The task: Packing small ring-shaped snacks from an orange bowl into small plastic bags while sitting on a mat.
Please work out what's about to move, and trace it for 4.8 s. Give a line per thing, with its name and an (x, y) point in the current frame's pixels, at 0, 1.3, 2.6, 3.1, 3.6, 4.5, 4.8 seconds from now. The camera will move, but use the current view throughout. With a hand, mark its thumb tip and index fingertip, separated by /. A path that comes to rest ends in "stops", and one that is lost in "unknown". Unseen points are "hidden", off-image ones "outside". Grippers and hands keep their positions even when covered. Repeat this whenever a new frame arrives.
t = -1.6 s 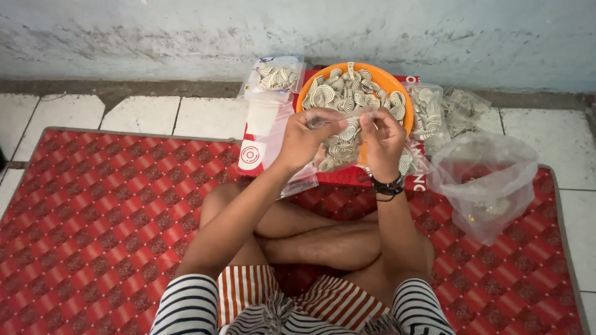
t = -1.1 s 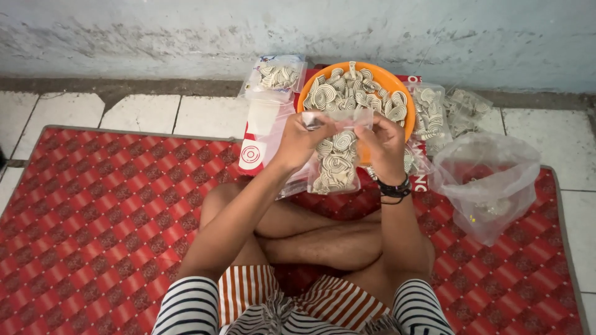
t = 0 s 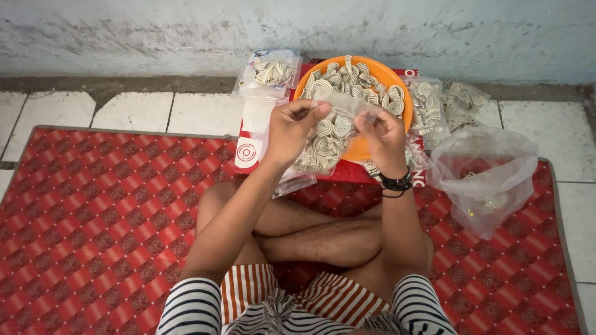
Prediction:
small clear bag filled with spiral snacks: (328, 135) (326, 150) (330, 130) (331, 131) (344, 168) (338, 143) (352, 106)
left hand: (327, 109)/(324, 108) (342, 131)/(345, 125) (337, 128)/(338, 113) (338, 126)/(329, 106) (329, 162)/(333, 146) (331, 136)/(330, 132) (323, 117)/(294, 82)
right hand: (356, 119)/(359, 122) (339, 145)/(359, 119) (346, 131)/(366, 115) (353, 138)/(364, 125) (339, 148)/(351, 132) (337, 169)/(348, 135) (366, 145)/(379, 131)

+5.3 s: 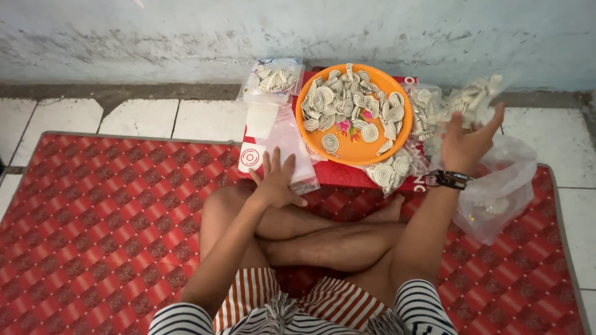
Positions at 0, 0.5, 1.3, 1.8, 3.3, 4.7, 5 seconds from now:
small clear bag filled with spiral snacks: (470, 100) (458, 104) stops
small clear plastic bag: (289, 149) (289, 148) (309, 162) (286, 147) (327, 145) (337, 157) (333, 158)
left hand: (301, 206)/(291, 155) (292, 191)/(297, 163) (306, 169)/(304, 152) (313, 156)/(248, 113) (303, 157)/(286, 107) (301, 135)/(301, 133) (292, 140)/(294, 140)
right hand: (459, 118)/(501, 103) (414, 109)/(423, 95) (323, 157)/(316, 150) (325, 165)/(315, 168) (345, 170)/(353, 156) (352, 187)/(361, 176) (347, 183)/(357, 170)

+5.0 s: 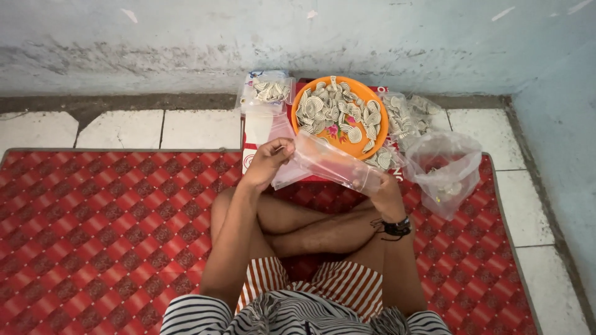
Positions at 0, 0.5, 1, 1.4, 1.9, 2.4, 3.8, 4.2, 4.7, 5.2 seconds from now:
small clear plastic bag: (333, 163) (332, 165) (334, 176) (325, 166) (313, 145) (313, 140) stops
round spiral snack: (355, 135) (355, 135) (355, 135) (355, 135) (353, 136) (344, 133) (315, 128) (311, 131) hidden hidden
left hand: (294, 149)/(295, 149) (301, 163)/(299, 137) (333, 205)/(338, 160) (326, 178)/(328, 155) (317, 158)/(313, 131) (318, 155)/(306, 125) (317, 151)/(302, 121) (317, 150)/(303, 121) (317, 149)/(299, 120) (316, 148)/(297, 120)
right hand: (348, 184)/(356, 172) (345, 186)/(353, 164) (331, 187)/(338, 169) (335, 177)/(337, 162) (342, 142)/(350, 123) (345, 139)/(348, 131) (326, 137)/(320, 125) (329, 136)/(320, 129) (339, 134)/(340, 122) (330, 152)/(328, 138)

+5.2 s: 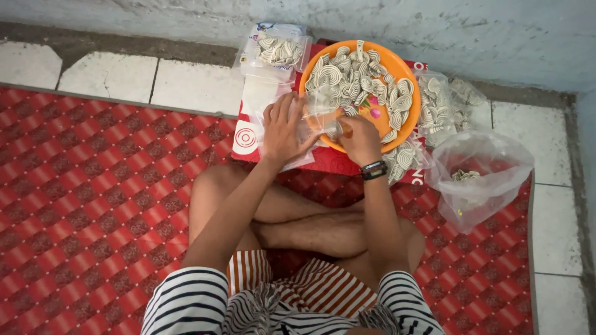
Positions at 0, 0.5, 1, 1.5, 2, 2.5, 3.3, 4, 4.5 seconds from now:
right hand: (338, 138)/(339, 121) (340, 133)/(342, 132) (334, 134)/(323, 130) (334, 130)/(325, 118) (326, 137)/(327, 127) (343, 130)/(339, 121) (331, 120)/(324, 108) (337, 137)/(345, 110) (333, 140)/(344, 113)

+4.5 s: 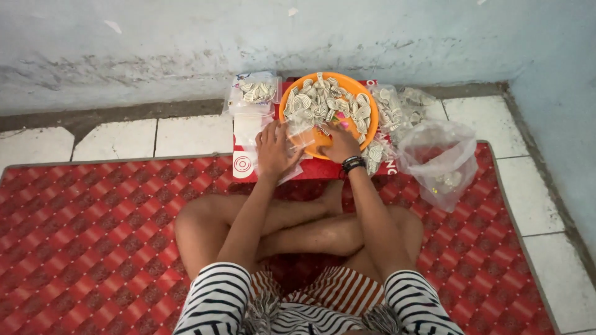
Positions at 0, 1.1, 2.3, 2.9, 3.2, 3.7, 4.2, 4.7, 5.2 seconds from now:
pale spiral snack: hidden hidden hidden hidden hidden (323, 139) (318, 135) (311, 131) hidden
right hand: (319, 150)/(323, 126) (324, 156)/(322, 140) (324, 149)/(323, 141) (318, 143)/(308, 120) (318, 143)/(311, 126) (321, 149)/(321, 139) (324, 135)/(326, 133) (318, 130)/(318, 127) (322, 134)/(326, 126)

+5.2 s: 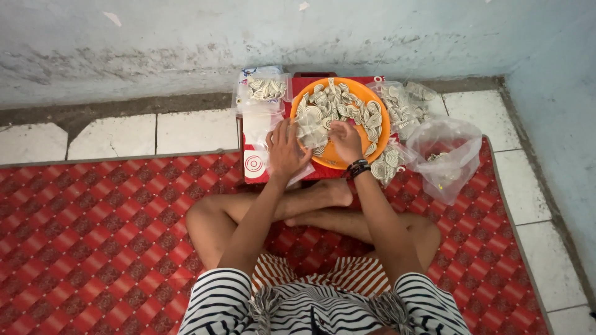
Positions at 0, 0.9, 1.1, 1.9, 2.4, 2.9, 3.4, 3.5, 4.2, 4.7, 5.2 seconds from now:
pale spiral snack: (329, 123) (336, 126) (330, 122) (319, 141) hidden hidden hidden hidden hidden hidden hidden
small spiral snack: hidden hidden hidden hidden hidden hidden hidden hidden hidden (334, 122) (322, 128)
right hand: (328, 132)/(331, 124) (333, 131)/(346, 122) (328, 123)/(339, 120) (318, 154)/(321, 142) (331, 143)/(331, 135) (328, 123)/(330, 119) (333, 133)/(328, 115) (331, 135)/(324, 119) (330, 151)/(329, 138) (329, 130)/(338, 116) (327, 131)/(326, 122)

